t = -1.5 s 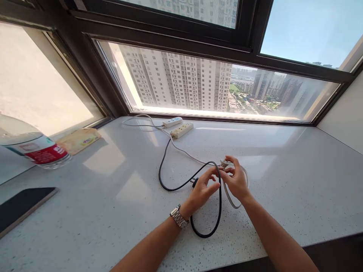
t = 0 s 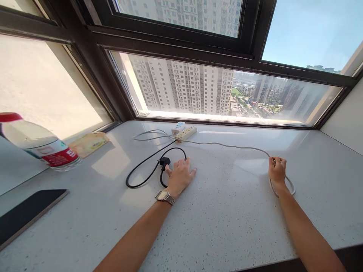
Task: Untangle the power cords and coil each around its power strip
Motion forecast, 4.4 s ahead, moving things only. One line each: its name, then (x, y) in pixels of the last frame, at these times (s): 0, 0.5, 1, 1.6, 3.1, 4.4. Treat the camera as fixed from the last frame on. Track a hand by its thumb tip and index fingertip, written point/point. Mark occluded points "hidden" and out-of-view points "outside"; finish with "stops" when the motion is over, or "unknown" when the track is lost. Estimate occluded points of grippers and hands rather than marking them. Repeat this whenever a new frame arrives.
white power strip with grey cord: (179, 127) (183, 129) (186, 130) (183, 128) (167, 124) (184, 128)
beige power strip with black cord: (186, 134) (196, 135) (197, 134) (192, 131) (180, 134) (180, 134)
left hand: (194, 168)/(190, 158) (191, 159)/(182, 151) (191, 147)/(187, 138) (192, 140)/(187, 135) (151, 153)/(148, 164) (208, 168)/(203, 181)

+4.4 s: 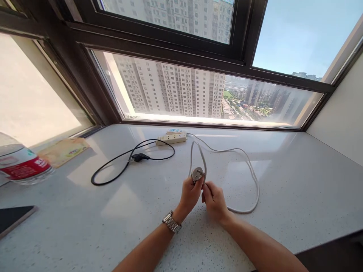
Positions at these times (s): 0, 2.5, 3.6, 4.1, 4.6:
white power strip with grey cord: (176, 132) (255, 151) (256, 158) (251, 167) (251, 174)
right hand: (204, 185)/(199, 193) (227, 184)/(236, 194) (247, 177)/(227, 171) (214, 194)/(215, 199) (218, 186)/(229, 164)

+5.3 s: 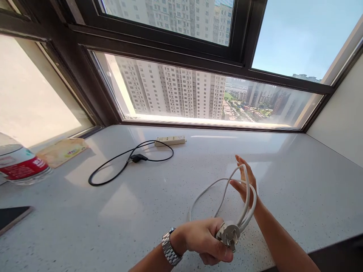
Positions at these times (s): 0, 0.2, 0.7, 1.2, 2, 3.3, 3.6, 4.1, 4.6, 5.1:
white power strip with grey cord: (250, 193) (251, 196) (250, 198) (260, 201) (251, 192) (246, 196) (249, 206) (244, 216) (240, 204) (300, 182)
left hand: (232, 265)/(216, 256) (233, 244)/(214, 245) (217, 210)/(196, 230) (230, 186)/(236, 199) (158, 136)/(158, 147) (245, 211)/(225, 212) (238, 219)/(227, 212) (236, 220)/(235, 201) (234, 189)/(227, 196) (224, 186)/(224, 184)
right hand: (232, 180)/(237, 163) (246, 169)/(249, 179) (257, 162)/(263, 174) (250, 167)/(260, 181) (236, 209)/(231, 191) (241, 174)/(232, 172) (241, 188)/(228, 180) (232, 206)/(219, 192) (241, 174)/(234, 171) (279, 167)/(283, 170)

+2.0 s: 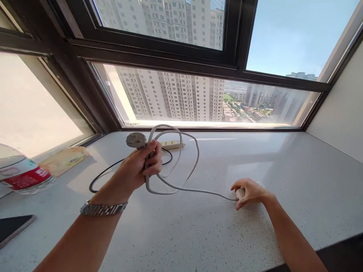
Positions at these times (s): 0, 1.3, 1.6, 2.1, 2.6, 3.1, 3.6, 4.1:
white power strip with grey cord: (243, 194) (238, 198) (240, 208) (235, 218) (234, 206) (298, 181) (305, 183) (309, 188)
left hand: (154, 142)/(154, 153) (242, 212)/(223, 214) (234, 221)/(225, 214) (232, 222)/(233, 203) (232, 191)/(225, 198) (222, 188)/(222, 186) (222, 188)/(223, 189) (182, 168)/(179, 162)
right hand: (235, 211)/(230, 193) (238, 176)/(230, 174) (237, 189)/(225, 182) (229, 208)/(216, 194) (239, 175)/(232, 172) (278, 166)/(282, 169) (289, 171)/(294, 170) (267, 181)/(266, 176)

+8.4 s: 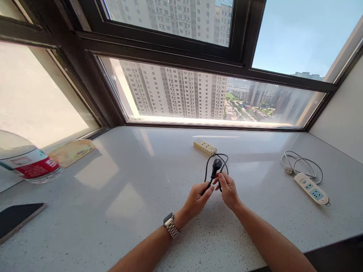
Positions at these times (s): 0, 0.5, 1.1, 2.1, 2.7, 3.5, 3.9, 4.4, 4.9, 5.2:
beige power strip with black cord: (205, 147) (205, 148) (231, 169) (255, 186) (247, 188) (236, 199) (233, 195) (238, 201) stops
left hand: (213, 187)/(207, 197) (213, 186)/(213, 193) (151, 154)/(153, 171) (197, 183)/(184, 197) (222, 193)/(214, 194) (215, 198)/(216, 199) (217, 195)/(218, 194) (217, 206)/(216, 203) (221, 207)/(218, 206) (220, 206)/(219, 206)
right hand: (220, 174)/(214, 182) (208, 195)/(202, 178) (208, 187)/(204, 188) (224, 169)/(223, 178) (229, 170)/(218, 176) (243, 161)/(221, 165) (247, 159)/(240, 160) (231, 167)/(227, 163) (232, 169)/(225, 168) (226, 178)/(221, 171)

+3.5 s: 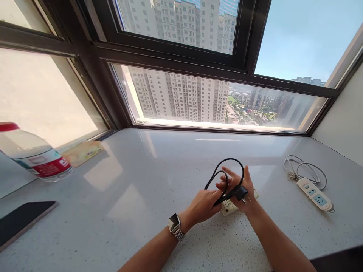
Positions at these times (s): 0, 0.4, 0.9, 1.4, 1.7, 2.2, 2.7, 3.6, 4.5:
beige power strip with black cord: (238, 202) (236, 198) (240, 204) (243, 205) (243, 205) (245, 203) (243, 203) (206, 199) (206, 187)
left hand: (217, 201)/(218, 202) (219, 198)/(220, 197) (219, 209)/(218, 206) (224, 210)/(220, 209) (222, 209)/(221, 209) (224, 210)/(220, 210) (231, 199)/(224, 207) (191, 164)/(185, 178) (210, 184)/(207, 175)
right hand: (246, 164)/(224, 168) (249, 162)/(242, 163) (233, 170)/(229, 166) (235, 172)/(227, 171) (228, 181)/(224, 174) (232, 171)/(231, 176) (237, 167)/(235, 168) (212, 225)/(207, 190) (210, 196)/(206, 182)

